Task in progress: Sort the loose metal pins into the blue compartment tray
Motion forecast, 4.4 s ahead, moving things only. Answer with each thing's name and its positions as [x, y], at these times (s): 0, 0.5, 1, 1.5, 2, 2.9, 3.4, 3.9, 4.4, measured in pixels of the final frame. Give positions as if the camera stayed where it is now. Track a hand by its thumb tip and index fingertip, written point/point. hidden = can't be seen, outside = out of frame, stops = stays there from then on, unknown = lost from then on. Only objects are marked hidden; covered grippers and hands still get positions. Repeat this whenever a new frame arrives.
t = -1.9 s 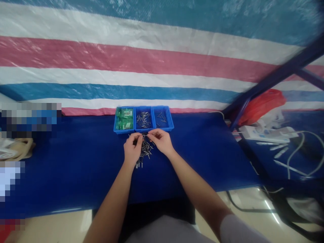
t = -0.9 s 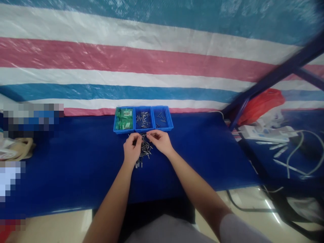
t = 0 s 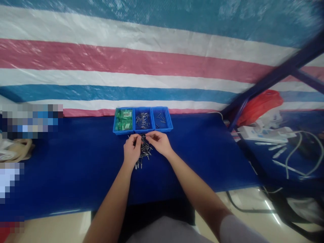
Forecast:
right hand: [146, 137]/[146, 136] [147, 136]/[146, 135] [146, 136]/[146, 135] [147, 137]/[146, 136] [146, 138]/[145, 136] [146, 137]/[146, 137] [148, 135]/[148, 141] [149, 132]/[149, 141] [150, 131]/[150, 133]

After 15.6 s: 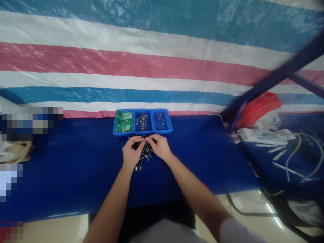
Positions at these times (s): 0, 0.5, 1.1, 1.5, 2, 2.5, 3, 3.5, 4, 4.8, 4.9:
left hand: [144, 142]/[141, 138] [141, 140]/[139, 137] [140, 140]/[139, 136] [141, 140]/[140, 140] [142, 142]/[143, 141] [143, 141]/[143, 139] [142, 141]/[143, 142] [140, 141]/[142, 147] stops
right hand: [146, 139]/[146, 141] [144, 142]/[142, 140] [145, 140]/[144, 140] [146, 140]/[143, 140] [146, 141]/[144, 140] [146, 139]/[146, 139] [146, 139]/[146, 145] [145, 141]/[144, 143] [149, 135]/[149, 135] [148, 137]/[148, 135] [147, 137]/[147, 133]

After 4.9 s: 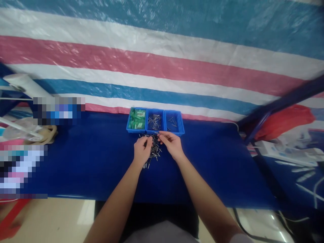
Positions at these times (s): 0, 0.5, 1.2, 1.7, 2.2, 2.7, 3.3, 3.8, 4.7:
left hand: [151, 138]/[152, 144] [151, 137]/[152, 144] [150, 137]/[152, 144] [151, 137]/[152, 144] [151, 137]/[152, 143] [151, 137]/[152, 143] [153, 139]/[153, 136] stops
right hand: [160, 136]/[159, 132] [156, 141]/[154, 139] [158, 143]/[154, 141] [159, 142]/[154, 141] [159, 141]/[154, 141] [159, 142]/[154, 141] [159, 139]/[160, 137] [159, 137]/[161, 135] [156, 138]/[157, 137]

